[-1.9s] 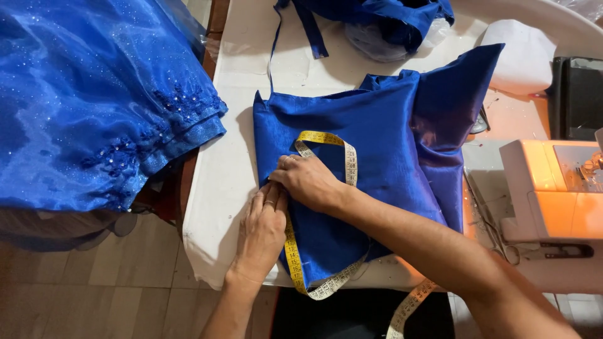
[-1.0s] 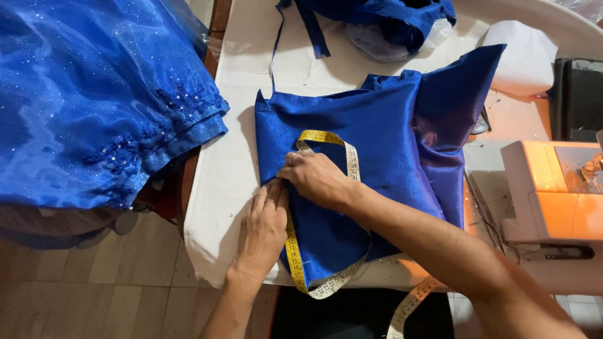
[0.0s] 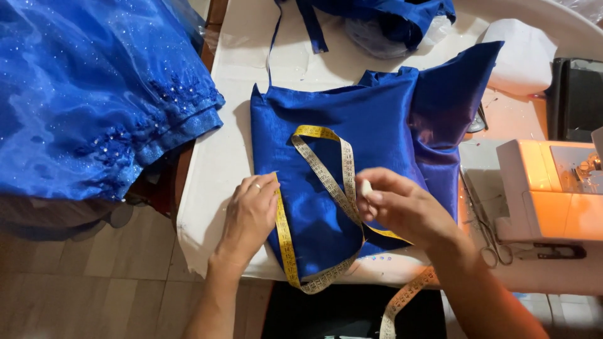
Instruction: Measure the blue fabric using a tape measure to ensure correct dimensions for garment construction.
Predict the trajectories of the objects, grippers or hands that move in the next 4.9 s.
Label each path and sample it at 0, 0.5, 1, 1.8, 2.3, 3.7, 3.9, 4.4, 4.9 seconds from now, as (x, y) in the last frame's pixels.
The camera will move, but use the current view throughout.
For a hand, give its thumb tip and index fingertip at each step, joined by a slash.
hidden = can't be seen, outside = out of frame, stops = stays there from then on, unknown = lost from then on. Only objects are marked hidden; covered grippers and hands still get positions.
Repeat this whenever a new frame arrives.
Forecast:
yellow and white tape measure: (332, 186) (333, 192) (339, 200) (349, 197) (350, 196) (352, 202) (354, 203) stops
small white tailor's chalk: (366, 188) (366, 252) hidden hidden hidden hidden hidden hidden hidden
left hand: (276, 194)/(279, 185) (274, 193)/(274, 186) (348, 277)/(349, 265) (267, 208)/(263, 193) (261, 206)/(255, 192) (289, 258)/(303, 263) (285, 256)/(302, 262) (274, 234)/(291, 226) (278, 202)/(282, 188)
right hand: (371, 197)/(356, 181) (365, 250)/(352, 260) (351, 274)/(349, 281) (339, 269)/(334, 252) (340, 266)/(333, 254) (353, 267)/(371, 275) (352, 266)/(367, 276) stops

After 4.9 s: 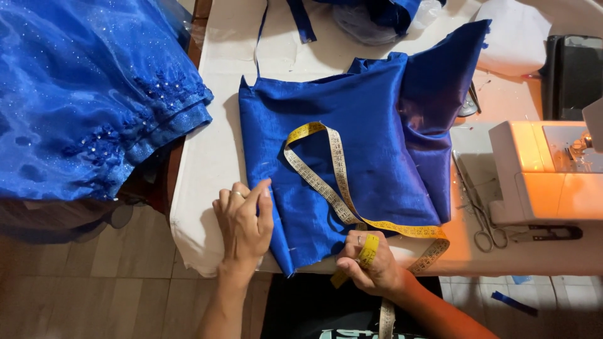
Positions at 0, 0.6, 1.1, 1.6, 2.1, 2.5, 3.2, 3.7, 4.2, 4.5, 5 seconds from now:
left hand: (264, 194)/(270, 180) (255, 180)/(246, 163) (255, 180)/(249, 167) (255, 180)/(247, 164) (254, 179)/(247, 164) (254, 180)/(246, 165) (253, 180)/(247, 165) (253, 179)/(246, 165) (254, 179)/(246, 164) (253, 177)/(245, 162) (247, 171)/(241, 156)
right hand: (339, 256)/(350, 264) (324, 258)/(341, 262) (320, 255)/(340, 261) (322, 256)/(338, 261) (322, 254)/(341, 261) (323, 255)/(340, 262) (322, 254)/(339, 261) (322, 254)/(339, 261) (331, 249)/(330, 251) (349, 231)/(332, 229) (315, 289)/(290, 292)

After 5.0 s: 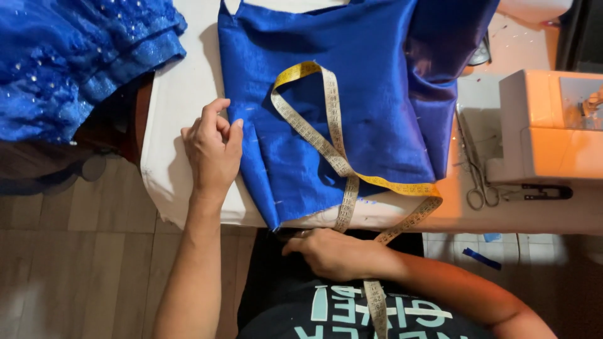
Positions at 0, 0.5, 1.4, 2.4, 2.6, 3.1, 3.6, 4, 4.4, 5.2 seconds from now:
yellow and white tape measure: (339, 155) (333, 154) (322, 178) (317, 149) (315, 139) (311, 133) (310, 133) (310, 137) (314, 144) (287, 110)
left hand: (237, 123)/(230, 105) (239, 127)/(232, 108) (287, 10)/(279, 0) outside outside outside (282, 1)/outside (274, 16)/(277, 4) (272, 20)/(276, 7) (276, 15)/(279, 8)
right hand: (309, 250)/(283, 253) (286, 265)/(287, 259) (278, 118)/(273, 112) (282, 96)/(277, 94) (270, 62)/(268, 55) (272, 42)/(271, 32) (280, 58)/(270, 56) (272, 58)/(265, 58) (285, 101)/(291, 85) (293, 145)/(288, 148)

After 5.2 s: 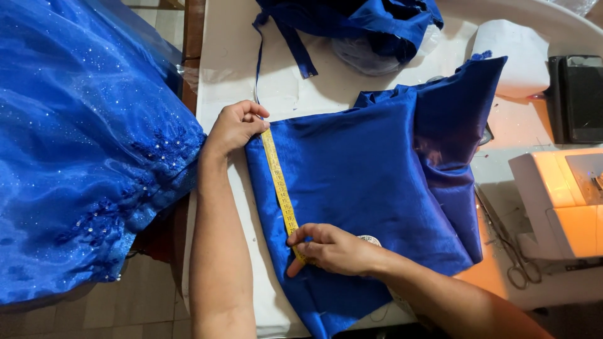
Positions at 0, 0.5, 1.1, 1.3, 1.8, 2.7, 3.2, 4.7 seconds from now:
right hand: (296, 245)/(292, 247) (302, 260)/(297, 240) (311, 255)/(303, 247) (311, 259)/(302, 254) (300, 261)/(301, 255) (304, 261)/(300, 248) (322, 263)/(297, 250) (313, 258)/(296, 247)

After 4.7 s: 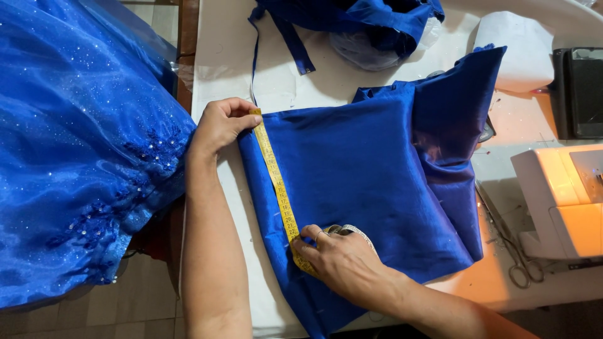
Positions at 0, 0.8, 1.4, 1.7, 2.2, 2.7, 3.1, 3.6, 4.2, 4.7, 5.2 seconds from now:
yellow and white tape measure: (285, 203) (280, 196) (278, 193) stops
left hand: (261, 120)/(260, 114) (254, 103)/(255, 99) (251, 98)/(251, 94) (256, 107)/(250, 97) (258, 124)/(254, 99) (257, 120)/(254, 97) (257, 120)/(254, 101) (257, 119)/(254, 102) (250, 104)/(253, 103) (229, 81)/(253, 101) (235, 83)/(252, 103)
right hand: (312, 254)/(295, 243) (311, 247)/(288, 228) (305, 243)/(285, 223) stops

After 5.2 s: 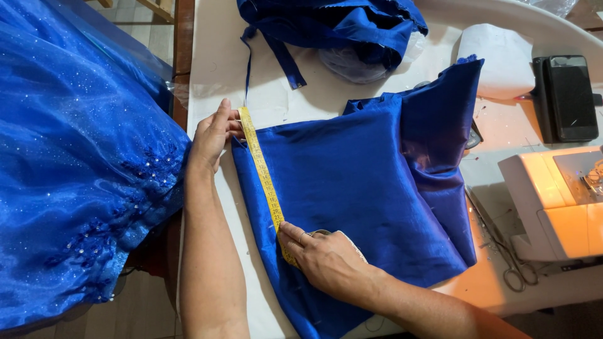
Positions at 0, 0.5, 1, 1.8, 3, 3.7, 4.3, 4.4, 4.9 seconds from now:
left hand: (228, 100)/(245, 117) (247, 122)/(248, 116) (248, 131)/(248, 116) (248, 132)/(248, 118) (248, 132)/(248, 118) (248, 132)/(248, 117) (247, 133)/(248, 118) (249, 129)/(249, 120) (237, 160)/(246, 126)

